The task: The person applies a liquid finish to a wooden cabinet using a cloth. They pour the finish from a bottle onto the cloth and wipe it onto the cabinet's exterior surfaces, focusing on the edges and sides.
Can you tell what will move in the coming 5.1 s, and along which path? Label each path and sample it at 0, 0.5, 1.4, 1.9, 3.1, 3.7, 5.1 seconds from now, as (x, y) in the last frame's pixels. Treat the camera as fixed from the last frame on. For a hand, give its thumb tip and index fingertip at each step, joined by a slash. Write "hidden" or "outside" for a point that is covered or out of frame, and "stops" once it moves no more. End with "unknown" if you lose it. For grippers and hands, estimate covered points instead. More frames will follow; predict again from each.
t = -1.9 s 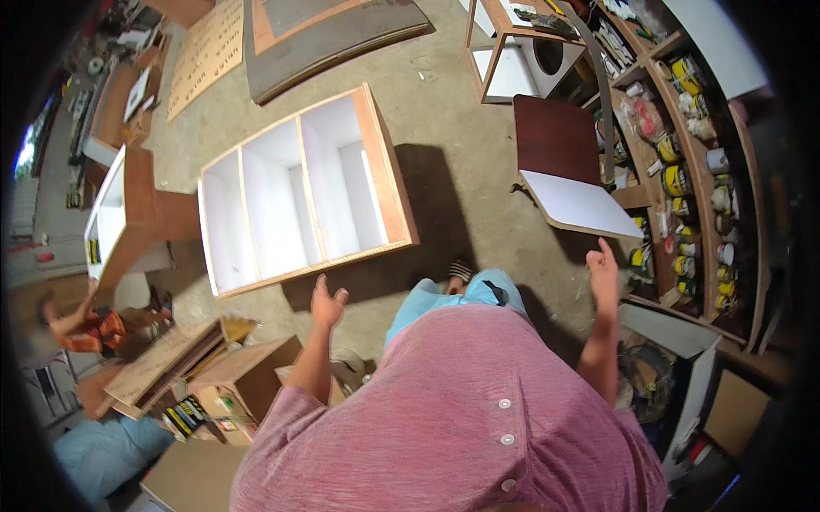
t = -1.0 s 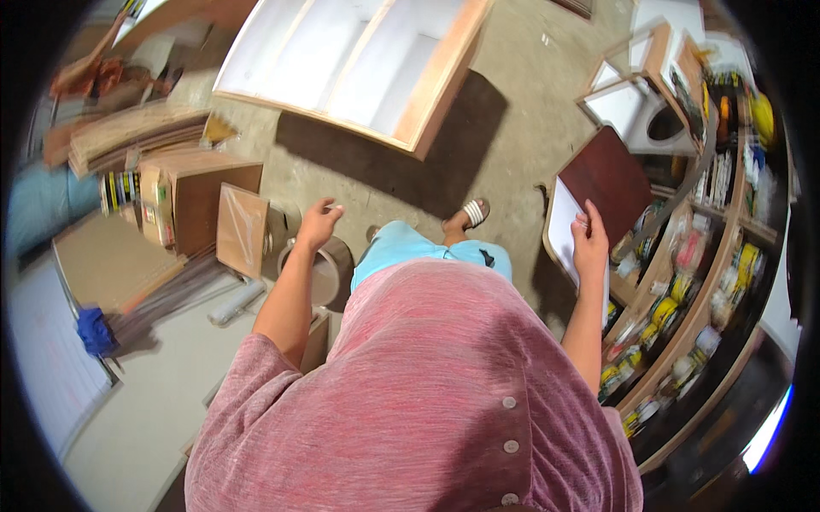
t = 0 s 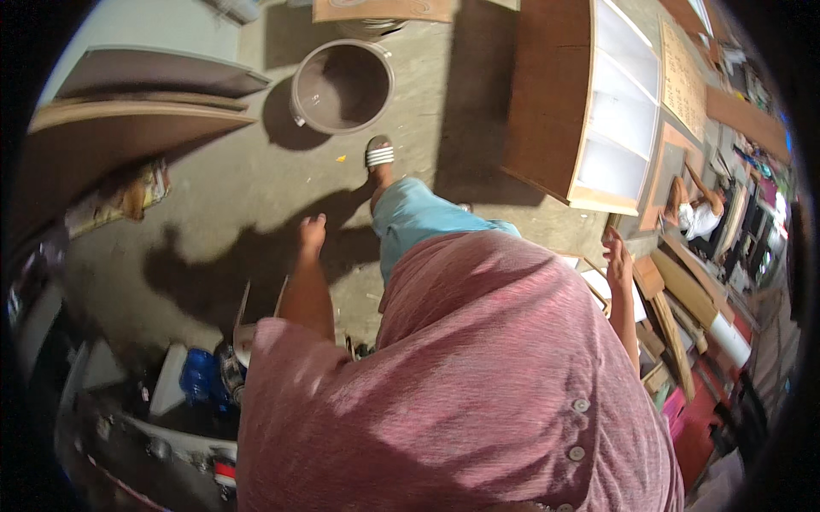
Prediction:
left hand: (321, 214)/(315, 217) (342, 165)/(335, 168) (625, 160)/(632, 139) (616, 188)/(610, 173) (638, 192)/(630, 185) (639, 207)/(631, 206) (637, 254)/(631, 255)
right hand: (615, 238)/(610, 229) (588, 291)/(582, 283) (559, 331)/(550, 320) (605, 338)/(594, 326) (674, 264)/(667, 257) (669, 216)/(660, 216) (682, 138)/(672, 126)

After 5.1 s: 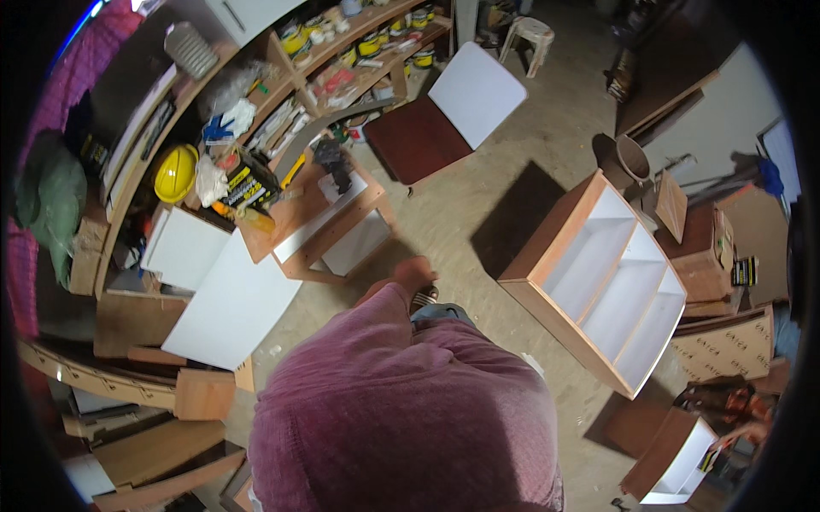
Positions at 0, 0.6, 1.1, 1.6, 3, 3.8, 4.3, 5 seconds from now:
crumpled white cloth: (210, 180) (210, 180) (204, 174) (480, 192) (602, 362) (622, 384) (612, 379) (587, 365)
left hand: (436, 277)/(425, 274) (254, 186)/(254, 191) (198, 187)/(196, 195) (452, 200)/(460, 190) (623, 348)/(631, 342) (631, 335)/(630, 321) (631, 331)/(629, 321) (629, 328)/(628, 319)
right hand: (573, 410)/(569, 409) (580, 365)/(584, 361) (563, 364)/(568, 362) (546, 279)/(545, 270) (604, 367)/(599, 363) (619, 381)/(616, 378) (609, 375)/(609, 374) (590, 364)/(588, 366)

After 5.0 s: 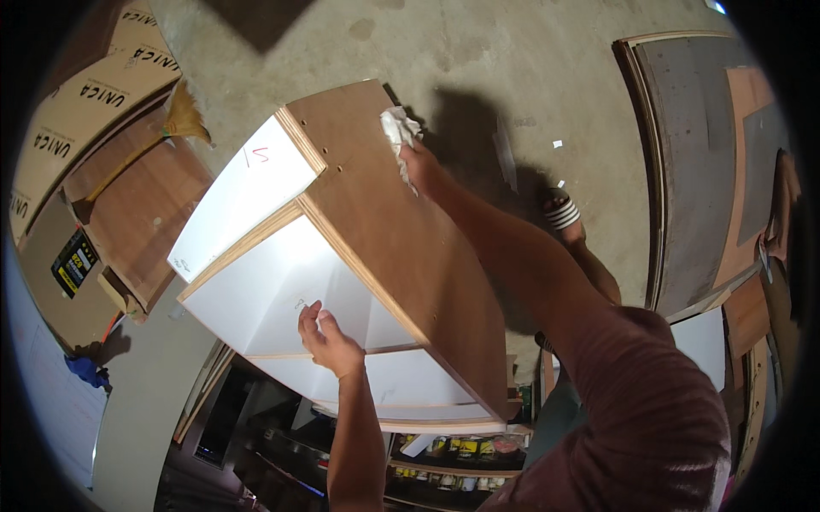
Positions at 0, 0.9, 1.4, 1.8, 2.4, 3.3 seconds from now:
crumpled white cloth: (400, 132) (339, 61) (418, 129) (412, 136) (334, 119) (504, 356)
left hand: (321, 314)/(317, 307) (322, 319)/(313, 311) (326, 320)/(321, 314) (319, 312)/(316, 307) (316, 304)/(314, 301) (299, 287)/(304, 289)
right hand: (393, 136)/(392, 119) (351, 62)/(349, 57) (419, 139)/(421, 135) (418, 155)/(421, 140) (345, 104)/(352, 82) (497, 350)/(493, 334)

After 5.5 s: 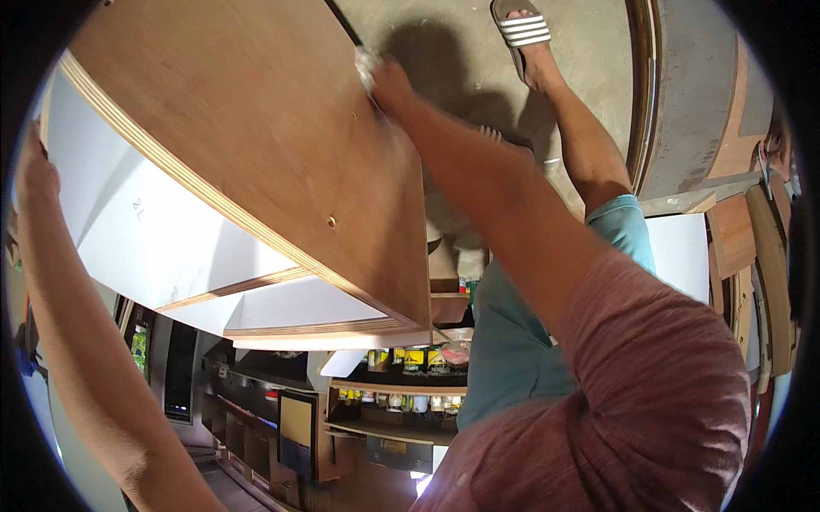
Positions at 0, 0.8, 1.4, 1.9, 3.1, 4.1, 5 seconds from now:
crumpled white cloth: (366, 69) (221, 16) (296, 106) (413, 300) (354, 136) outside hidden
right hand: (357, 69)/(354, 57) outside/(236, 21) (292, 134)/(287, 103) (417, 320)/(419, 275) (339, 103)/(344, 108) unknown

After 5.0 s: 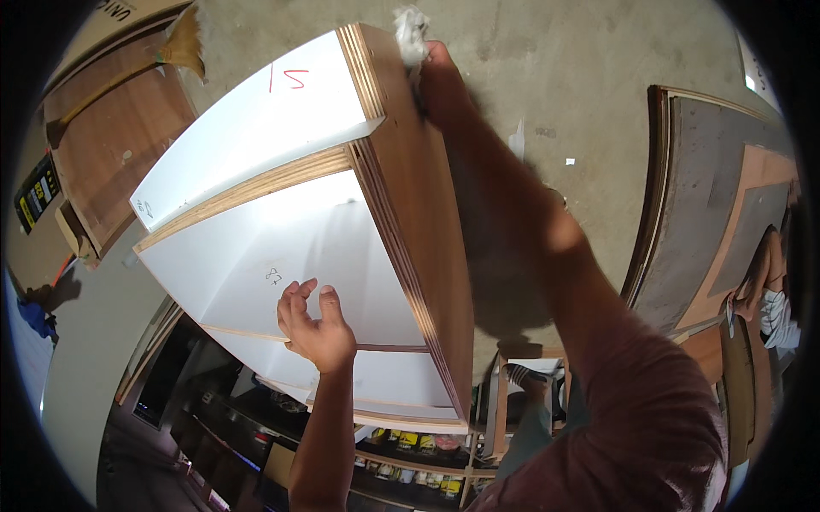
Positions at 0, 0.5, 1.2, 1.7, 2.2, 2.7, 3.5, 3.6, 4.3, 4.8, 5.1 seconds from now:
crumpled white cloth: (411, 38) (419, 163) (457, 394) (666, 402) (669, 396) (634, 393) (594, 401) (589, 400) (593, 409) (619, 410) (643, 409)
left hand: (328, 288)/(317, 284) (319, 271)/(308, 271) (314, 261)/(284, 249) (430, 446)/(409, 445) (480, 446)/(482, 443) (442, 473)/(438, 474) outside outside (484, 501)/(469, 499) (479, 445)/(478, 442) (465, 444)/(474, 442)
right hand: (404, 58)/(405, 50) (416, 222)/(418, 187) (460, 389)/(451, 368) (683, 397)/(673, 387) (684, 402)/(695, 386) (653, 384)/(643, 379) (605, 394)/(605, 384) (599, 394)/(599, 385) (606, 402)/(604, 393) (654, 403)/(663, 389) (640, 418)/(654, 398)

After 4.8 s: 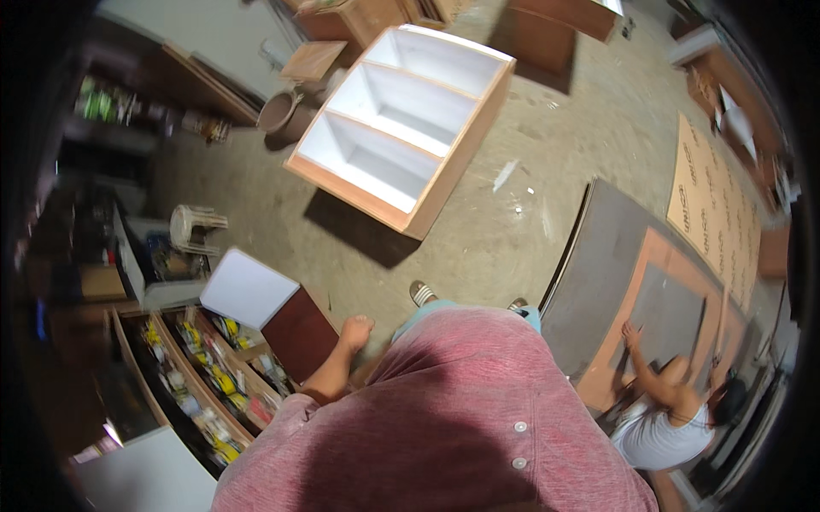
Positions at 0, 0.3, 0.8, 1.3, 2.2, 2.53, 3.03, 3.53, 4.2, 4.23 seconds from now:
crumpled white cloth: (534, 348) (565, 298) (542, 235) (409, 186) (289, 130) (243, 143) (198, 177) (217, 211) (258, 192) (260, 194)
left hand: (373, 324)/(368, 331) (354, 323)/(360, 335) (299, 309)/(306, 322) (208, 267)/(216, 271) (230, 283)/(232, 281) (218, 237)/(222, 236) (200, 214)/(205, 217) (200, 193)/(201, 195) (243, 128)/(246, 128) (246, 125)/(248, 125)
right hand: (570, 370)/(576, 368) (565, 292)/(574, 287) (529, 238)/(542, 237) (400, 179)/(420, 166) (294, 118)/(289, 130) (251, 132)/(251, 140) (211, 174)/(211, 182) (219, 203)/(229, 206) (262, 192)/(276, 189) (264, 196)/(277, 192)

